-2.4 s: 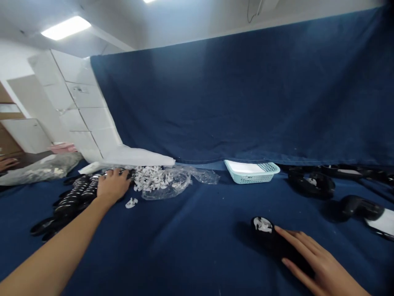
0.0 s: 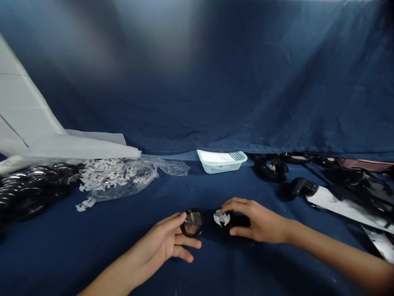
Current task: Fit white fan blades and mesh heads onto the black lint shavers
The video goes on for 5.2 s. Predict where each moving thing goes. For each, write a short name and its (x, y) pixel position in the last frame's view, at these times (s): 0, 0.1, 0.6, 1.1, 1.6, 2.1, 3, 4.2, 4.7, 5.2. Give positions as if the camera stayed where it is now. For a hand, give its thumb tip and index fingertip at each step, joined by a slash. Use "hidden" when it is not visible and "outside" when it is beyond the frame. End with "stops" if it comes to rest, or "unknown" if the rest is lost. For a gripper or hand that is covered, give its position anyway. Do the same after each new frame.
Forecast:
black lint shaver body: (237, 224) (237, 225) (236, 228) (240, 229) (247, 240) (259, 224) (259, 244) (259, 200) (249, 192) (264, 186)
round metal mesh head: (192, 223) (191, 216) (189, 222) (197, 235) (218, 221) (209, 217) (227, 240) (234, 186) (221, 191) (237, 182)
left hand: (188, 213)/(195, 222) (188, 207)/(199, 217) (189, 206)/(196, 220) (202, 217)/(203, 228) (221, 236)/(223, 207) (216, 234)/(206, 210) (226, 258)/(229, 222) (244, 203)/(232, 161) (233, 174)/(224, 199) (247, 200)/(240, 162)
right hand: (233, 234)/(220, 215) (232, 236)/(219, 216) (235, 235)/(224, 232) (237, 249)/(225, 206) (252, 258)/(238, 230) (263, 234)/(262, 207) (267, 264)/(265, 229) (267, 204)/(256, 171) (268, 212)/(251, 207) (266, 204)/(265, 165)

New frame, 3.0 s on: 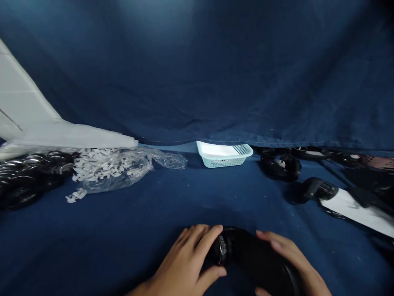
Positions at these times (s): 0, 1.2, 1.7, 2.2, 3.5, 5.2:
black lint shaver body: (259, 259) (264, 223) (250, 210) (274, 206) (264, 206) (286, 258)
round metal mesh head: (220, 250) (228, 199) (209, 207) (233, 194) (230, 191) (256, 225)
left hand: (218, 269)/(224, 230) (240, 228)/(229, 163) (227, 183)/(214, 215) (245, 227)/(241, 163) (252, 206)/(243, 188) (271, 266)/(264, 208)
right hand: (266, 282)/(268, 245) (276, 229)/(262, 177) (276, 237)/(250, 238) (274, 228)/(280, 175) (268, 230)/(266, 184) (262, 218)/(253, 260)

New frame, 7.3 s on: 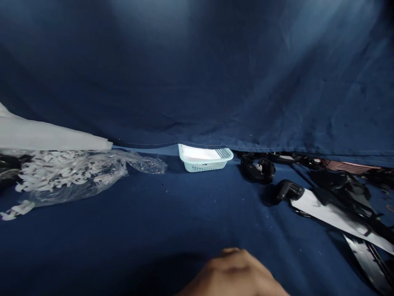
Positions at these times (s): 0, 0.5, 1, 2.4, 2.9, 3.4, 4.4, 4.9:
black lint shaver body: hidden hidden (262, 263) (221, 260) (224, 253) (226, 255) (231, 240) (222, 233)
round metal mesh head: hidden hidden (240, 255) (216, 224) (206, 218) (206, 218) (212, 210) (207, 206)

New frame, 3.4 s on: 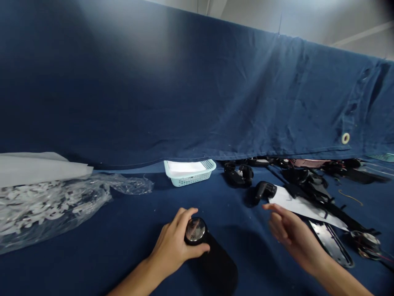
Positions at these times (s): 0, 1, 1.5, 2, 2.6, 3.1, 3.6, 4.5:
black lint shaver body: (215, 261) (218, 245) (210, 241) (209, 242) (210, 241) (209, 239) (217, 237) (222, 263)
round metal mesh head: (195, 229) (199, 220) (196, 217) (194, 219) (194, 218) (194, 216) (194, 219) (198, 249)
left hand: (206, 246)/(198, 212) (202, 235)/(195, 205) (196, 226)/(195, 204) (195, 223)/(198, 207) (195, 223)/(198, 207) (195, 221)/(198, 207) (198, 229)/(195, 207) (225, 279)/(206, 230)
right hand: (271, 205)/(262, 209) (213, 210)/(201, 212) (213, 242)/(205, 207) (218, 243)/(201, 208) (220, 241)/(201, 207) (219, 235)/(200, 208) (216, 219)/(203, 208) (207, 232)/(198, 245)

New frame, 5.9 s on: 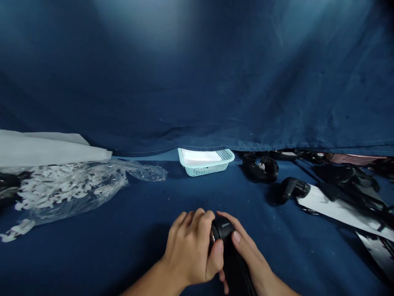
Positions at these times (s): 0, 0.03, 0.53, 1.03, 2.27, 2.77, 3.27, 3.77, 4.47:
black lint shaver body: (234, 259) (234, 259) (230, 258) (236, 269) outside (233, 255) outside (158, 263) (160, 266)
round metal mesh head: (213, 232) (213, 232) (210, 229) (214, 239) (229, 294) (224, 213) (180, 258) (180, 241) (187, 251)
left hand: (216, 238)/(216, 219) (215, 238)/(216, 220) (210, 235)/(213, 213) (213, 241)/(214, 218) outside/(268, 253) (230, 291)/(211, 220) outside/(184, 295) outside/(162, 241) outside/(162, 242)
right hand: (231, 228)/(218, 216) (231, 229)/(218, 216) (228, 230)/(217, 216) (225, 224)/(216, 283) unknown

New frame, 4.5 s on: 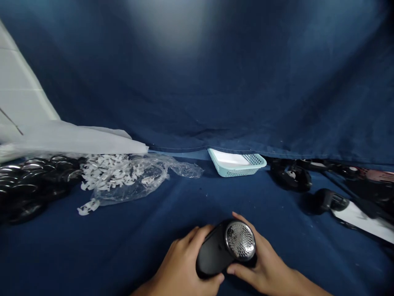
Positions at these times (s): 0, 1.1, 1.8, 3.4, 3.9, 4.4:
black lint shaver body: (217, 250) (218, 265) (241, 274) hidden outside (182, 278)
round metal mesh head: (240, 241) (230, 233) (250, 228) hidden outside (211, 250)
left hand: (217, 280)/(216, 229) outside/(223, 248) outside/(224, 241) unknown
right hand: (232, 269)/(234, 217) (240, 287)/(230, 238) (240, 245)/(231, 229) unknown

